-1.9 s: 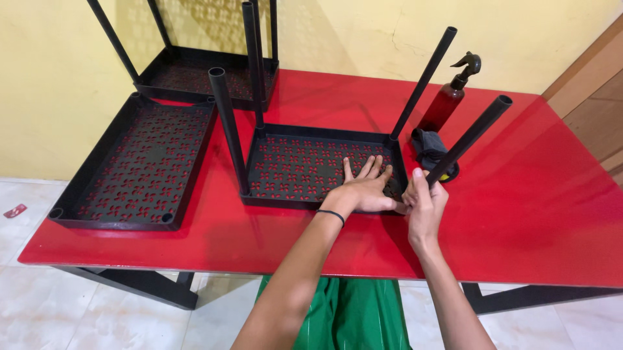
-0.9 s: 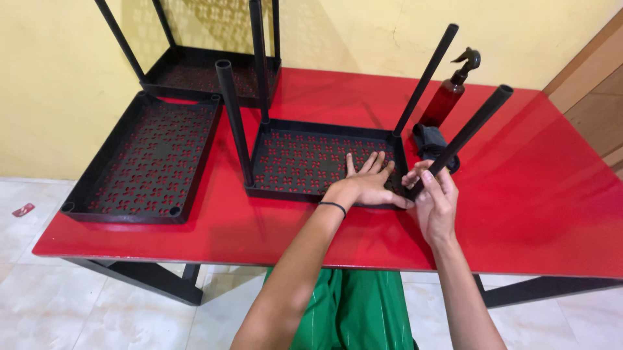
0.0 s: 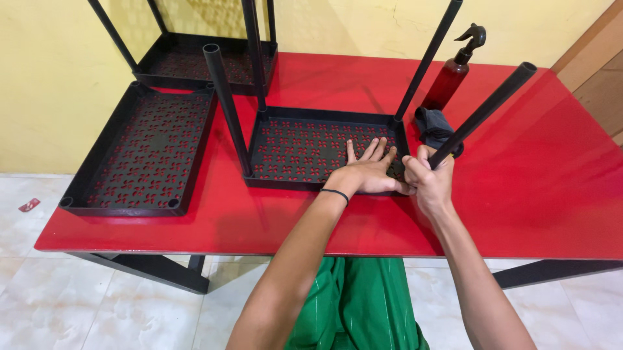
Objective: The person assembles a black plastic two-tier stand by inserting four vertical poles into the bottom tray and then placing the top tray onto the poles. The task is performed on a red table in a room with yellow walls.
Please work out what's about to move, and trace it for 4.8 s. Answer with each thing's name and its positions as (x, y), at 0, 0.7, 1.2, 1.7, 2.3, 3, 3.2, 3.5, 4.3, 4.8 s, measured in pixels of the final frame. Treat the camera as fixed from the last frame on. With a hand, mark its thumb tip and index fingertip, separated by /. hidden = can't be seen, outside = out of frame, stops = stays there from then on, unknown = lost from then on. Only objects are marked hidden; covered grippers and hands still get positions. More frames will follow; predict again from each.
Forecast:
black plastic pole: (469, 124) (557, 79) (469, 131) (356, 149) (110, 127) (148, 142) (158, 153) hidden hidden hidden
black plastic pole: (231, 115) (231, 115) (231, 115) (231, 115) (231, 115) (231, 115) (231, 115) (231, 115) (231, 115) (246, 113)
black plastic pole: (256, 51) (256, 51) (256, 51) (256, 51) (256, 51) (256, 51) (256, 51) (256, 51) (256, 51) (258, 34)
left hand: (411, 195)/(390, 147) (414, 196)/(395, 149) (413, 176)/(412, 138) (318, 191)/(314, 176) (112, 185)/(82, 165) (159, 186)/(137, 160) (168, 177)/(150, 167) (180, 179)/(167, 182) (201, 189)/(187, 166) (258, 184)/(242, 154)
right hand: (407, 157)/(429, 171) (465, 131)/(482, 142) (412, 168)/(429, 178) (309, 207)/(305, 182) (157, 246)/(134, 215) (181, 230)/(169, 207) (183, 227)/(171, 200) (210, 214)/(181, 195) (223, 210)/(226, 202) (351, 171)/(348, 156)

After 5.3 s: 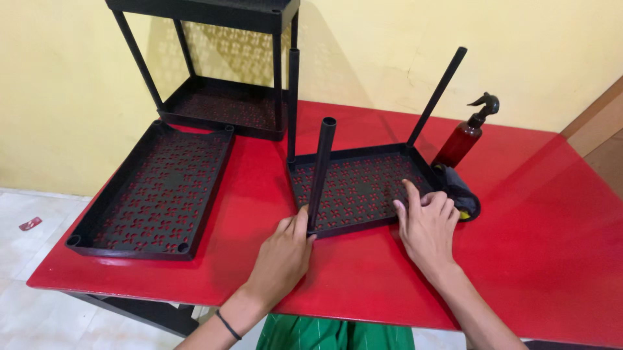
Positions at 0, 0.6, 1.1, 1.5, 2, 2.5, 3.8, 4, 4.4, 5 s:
black perforated plastic tray: (366, 190) (360, 195) (346, 177) (344, 174) (344, 172) (337, 176) stops
black plastic pole: (320, 176) (336, 195) (388, 181) (417, 178) stops
black plastic pole: (293, 107) (283, 120) (282, 134) (303, 152) (306, 154) (304, 165) stops
left hand: (311, 237)/(303, 205) (318, 262)/(316, 231) (358, 250)/(352, 234) (377, 237)/(375, 228) (383, 235)/(373, 222) (385, 239)/(366, 199) (384, 247)/(371, 189) (381, 245)/(372, 189) (379, 247)/(371, 189) (380, 240)/(373, 189)
right hand: (398, 206)/(407, 184) (397, 209)/(401, 202) (395, 207)/(399, 186) (414, 197)/(389, 197) (388, 185)/(392, 208) (388, 182)/(394, 207) (391, 194)/(389, 202) (392, 186)/(392, 205) (386, 185)/(387, 210) (392, 188)/(384, 202)

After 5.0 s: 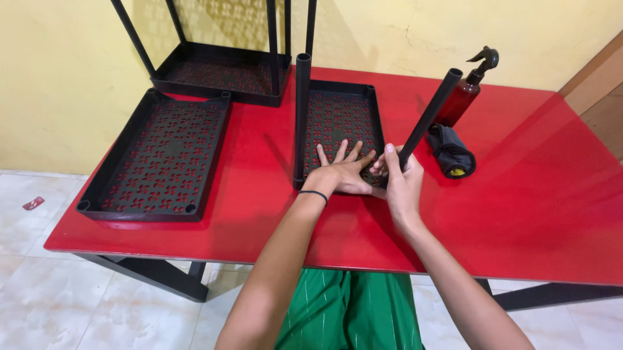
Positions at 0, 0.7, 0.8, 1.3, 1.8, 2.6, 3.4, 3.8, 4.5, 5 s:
black plastic pole: (420, 131) (420, 130) (423, 133) (424, 128) (427, 128) (424, 122) (432, 125) (430, 123) (430, 130) (432, 130)
left hand: (379, 200)/(372, 152) (383, 196)/(373, 154) (385, 197)/(373, 154) (386, 193)/(372, 152) (381, 191)/(373, 152) (377, 185)/(370, 148) (383, 187)/(372, 150) (388, 192)/(372, 150) (388, 190)/(374, 151) (389, 195)/(375, 154)
right hand: (391, 147)/(384, 161) (385, 149)/(400, 173) (385, 153)/(404, 173) (392, 148)/(391, 169) (387, 144)/(394, 170) (394, 149)/(388, 158) (389, 147)/(395, 169) (384, 152)/(401, 171) stops

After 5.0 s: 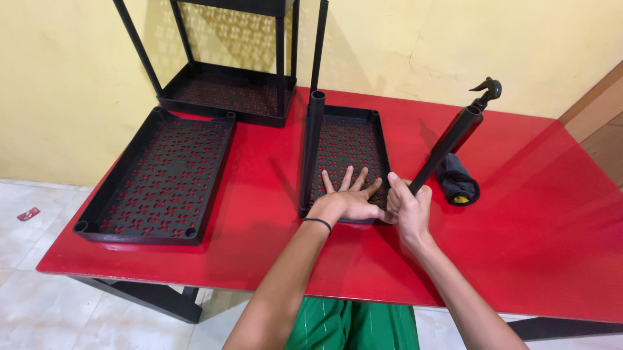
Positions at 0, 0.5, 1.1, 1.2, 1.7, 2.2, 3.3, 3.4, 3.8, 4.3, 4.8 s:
right hand: (394, 176)/(402, 201) (393, 180)/(410, 203) (396, 180)/(402, 202) (392, 177)/(400, 204) (391, 184)/(403, 207) (400, 185)/(400, 204) (397, 189)/(399, 201) (399, 190)/(394, 199) (396, 182)/(396, 206) (389, 187)/(405, 207) (399, 184)/(399, 201)

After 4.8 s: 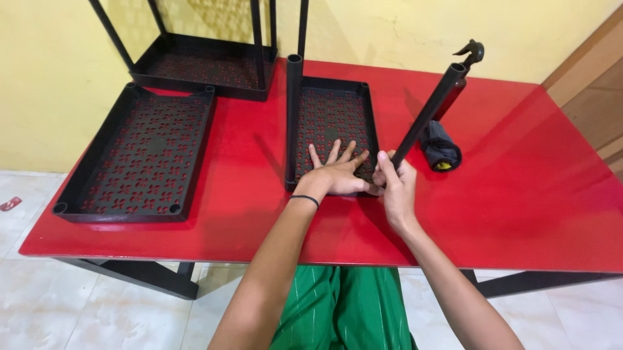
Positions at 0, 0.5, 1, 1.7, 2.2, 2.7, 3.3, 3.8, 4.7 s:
black plastic pole: (418, 127) (424, 134) (465, 130) (454, 152) (281, 207) (200, 158) (140, 165) (181, 134) (110, 156)
left hand: (379, 196)/(364, 152) (374, 196)/(366, 154) (381, 197)/(364, 152) (371, 192)/(367, 170) (207, 225)/(190, 200) (102, 219)/(75, 206) (89, 216)/(80, 208) (96, 215)/(84, 209) (136, 199)/(113, 174)
right hand: (383, 152)/(383, 170) (380, 150)/(386, 174) (404, 145)/(415, 168) (406, 176)/(422, 202) (302, 239)/(298, 237) (188, 183)/(193, 165) (162, 180)/(155, 167) (149, 162)/(167, 125) (167, 183)/(164, 165)

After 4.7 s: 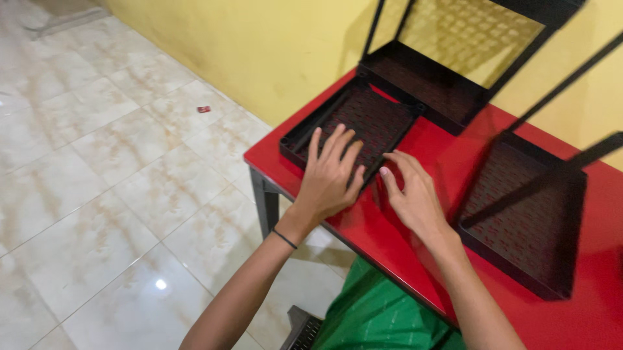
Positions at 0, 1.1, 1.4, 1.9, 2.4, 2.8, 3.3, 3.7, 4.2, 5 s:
black perforated plastic tray: (526, 210) (548, 212) (588, 228) (605, 228) stops
black plastic pole: (543, 181) (543, 185) (615, 225) (610, 219) (607, 210) (610, 213) (601, 213) (607, 214) (611, 212) (604, 215)
left hand: (361, 171)/(358, 144) (495, 258)/(500, 221) (524, 277)/(531, 238) (520, 271)/(531, 229) (518, 266)/(530, 229) (504, 265)/(543, 209) (509, 268)/(540, 216) (512, 269)/(544, 215) (508, 263)/(528, 210) (510, 268)/(530, 222)
right hand: (386, 171)/(389, 156) (555, 261)/(556, 244) (553, 236)/(541, 232) (545, 238)/(542, 223) (559, 223)/(548, 230) (556, 224)/(546, 239) (543, 208)/(539, 237) (547, 215)/(537, 236) (536, 213)/(542, 241) (519, 222)/(541, 241)

